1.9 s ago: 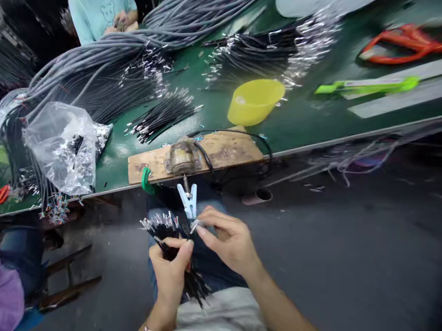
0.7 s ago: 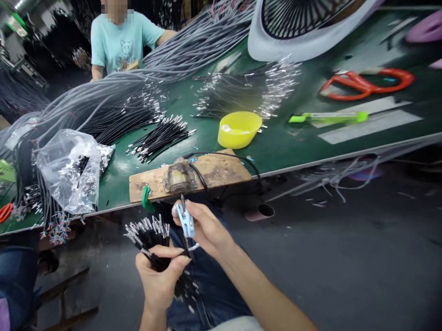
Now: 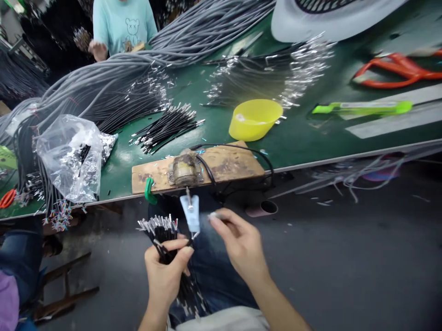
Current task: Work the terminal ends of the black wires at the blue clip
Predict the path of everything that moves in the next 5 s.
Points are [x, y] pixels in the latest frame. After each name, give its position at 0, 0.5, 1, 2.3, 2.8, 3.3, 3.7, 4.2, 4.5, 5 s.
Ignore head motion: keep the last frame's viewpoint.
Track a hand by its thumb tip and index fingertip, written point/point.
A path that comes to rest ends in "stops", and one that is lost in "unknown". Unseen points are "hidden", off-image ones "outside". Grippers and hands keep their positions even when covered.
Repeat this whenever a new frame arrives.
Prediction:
bundle of short black wires: [173, 261] [180, 267] [182, 270] [168, 250] [172, 261] [178, 270] [176, 269] [180, 270] [180, 270] [178, 266]
left hand: [190, 245]/[190, 245] [193, 248]/[198, 261] [191, 250]/[198, 258] [196, 244]/[191, 245] [197, 255]/[194, 254] [192, 257]/[198, 263] [194, 256]/[192, 260] [194, 256]/[197, 269] [197, 254]/[199, 261] [193, 249]/[192, 260]
right hand: [207, 217]/[208, 223] [187, 239]/[186, 254] [194, 232]/[187, 239] [192, 195]/[178, 202] [207, 208]/[195, 213] [181, 239]/[188, 256] [191, 239]/[189, 253] [193, 241]/[195, 250] [200, 242]/[194, 252] [195, 236]/[196, 242]

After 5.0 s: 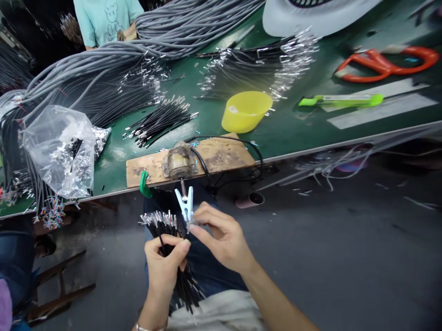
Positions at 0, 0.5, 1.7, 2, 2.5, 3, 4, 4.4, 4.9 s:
bundle of short black wires: [173, 256] [178, 260] [168, 249] [173, 257] [172, 259] [174, 258] [163, 255] [163, 241] [165, 253]
left hand: [188, 239]/[187, 249] [182, 238]/[187, 251] [189, 242]/[185, 242] [186, 241]/[193, 249] [182, 239]/[189, 256] [190, 242]/[190, 259] [190, 245]/[188, 247] [190, 235]/[185, 235] [190, 246]/[188, 248]
right hand: [190, 226]/[191, 232] [190, 228]/[190, 233] [200, 196]/[193, 206] [183, 228]/[186, 234] [186, 228]/[185, 241] [184, 230]/[189, 240] [192, 204]/[189, 211] [183, 187]/[174, 203] [201, 200]/[189, 208]

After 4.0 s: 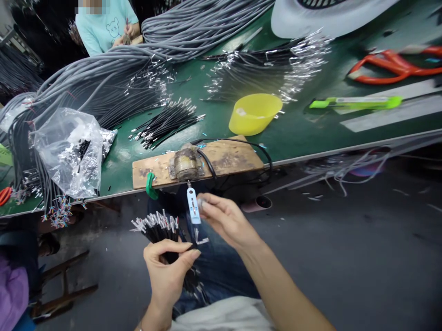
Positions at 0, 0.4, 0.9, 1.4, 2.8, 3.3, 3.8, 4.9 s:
bundle of short black wires: [170, 256] [169, 242] [171, 254] [176, 263] [183, 244] [204, 260] [178, 264] [181, 255]
left hand: [197, 246]/[195, 248] [198, 236]/[192, 236] [197, 247]/[195, 249] [194, 265]/[187, 260] [194, 268]/[176, 233] [214, 266]/[208, 250] [190, 261]/[193, 261] [180, 234]/[190, 239]
right hand: [200, 205]/[196, 212] [190, 188]/[182, 203] [208, 201]/[195, 209] [192, 234]/[184, 242] [185, 254]/[175, 252] [226, 246]/[218, 235] [225, 117]/[229, 127] [185, 241]/[184, 248]

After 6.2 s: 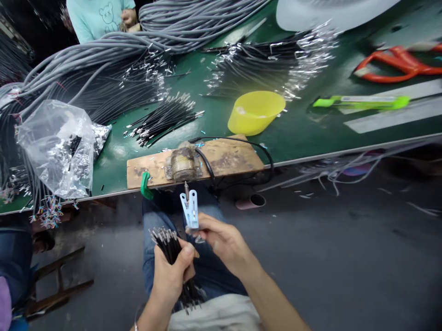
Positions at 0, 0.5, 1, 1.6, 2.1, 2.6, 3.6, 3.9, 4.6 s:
bundle of short black wires: [177, 264] [172, 265] [175, 267] [175, 263] [165, 255] [168, 248] [177, 273] [179, 271] [177, 263]
left hand: [189, 245]/[193, 256] [188, 246]/[192, 254] [190, 246]/[193, 255] [194, 250]/[195, 257] [188, 244]/[183, 248] [192, 235]/[185, 237] [191, 251]/[185, 251] [185, 245]/[184, 252] [193, 244]/[186, 252]
right hand: [200, 236]/[189, 237] [198, 239]/[197, 247] [197, 235]/[194, 246] [200, 242]/[197, 251] [192, 192]/[182, 207] [201, 187]/[181, 203] [185, 234]/[191, 249] [188, 231]/[187, 240] [189, 230]/[190, 239]

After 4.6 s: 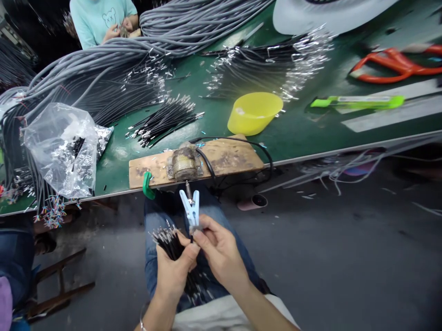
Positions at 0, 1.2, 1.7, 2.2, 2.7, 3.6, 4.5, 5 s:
bundle of short black wires: [179, 261] [169, 245] [173, 255] [182, 266] [181, 266] [170, 252] [172, 256] [182, 268]
left hand: [195, 242]/[188, 251] [190, 230]/[184, 233] [193, 245]/[192, 251] [188, 242]/[186, 244] [186, 238]/[190, 251] [195, 244]/[190, 244] [189, 236]/[192, 235] [185, 237]/[184, 241]
right hand: [191, 228]/[192, 237] [201, 188]/[182, 203] [182, 240]/[183, 237] [188, 229]/[188, 237] [191, 233]/[188, 233] [200, 192]/[183, 202] [198, 221]/[201, 226] [191, 228]/[184, 237]

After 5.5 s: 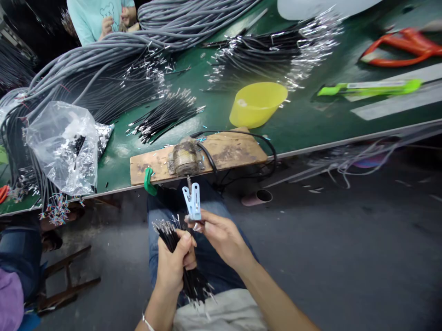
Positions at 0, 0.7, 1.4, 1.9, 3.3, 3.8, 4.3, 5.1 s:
bundle of short black wires: [183, 260] [174, 257] [176, 259] [176, 257] [177, 256] [178, 249] [171, 239] [180, 255]
left hand: [188, 232]/[192, 246] [191, 237]/[190, 242] [191, 238]/[195, 243] [191, 236]/[191, 240] [187, 235]/[187, 240] [196, 241]/[194, 242] [187, 226]/[185, 226] [194, 238]/[189, 236]
right hand: [196, 221]/[186, 225] [202, 224]/[198, 228] [198, 221]/[200, 232] [196, 223]/[194, 229] [198, 223]/[195, 222] [205, 228]/[206, 233] [194, 180]/[178, 197] [194, 226]/[193, 231]

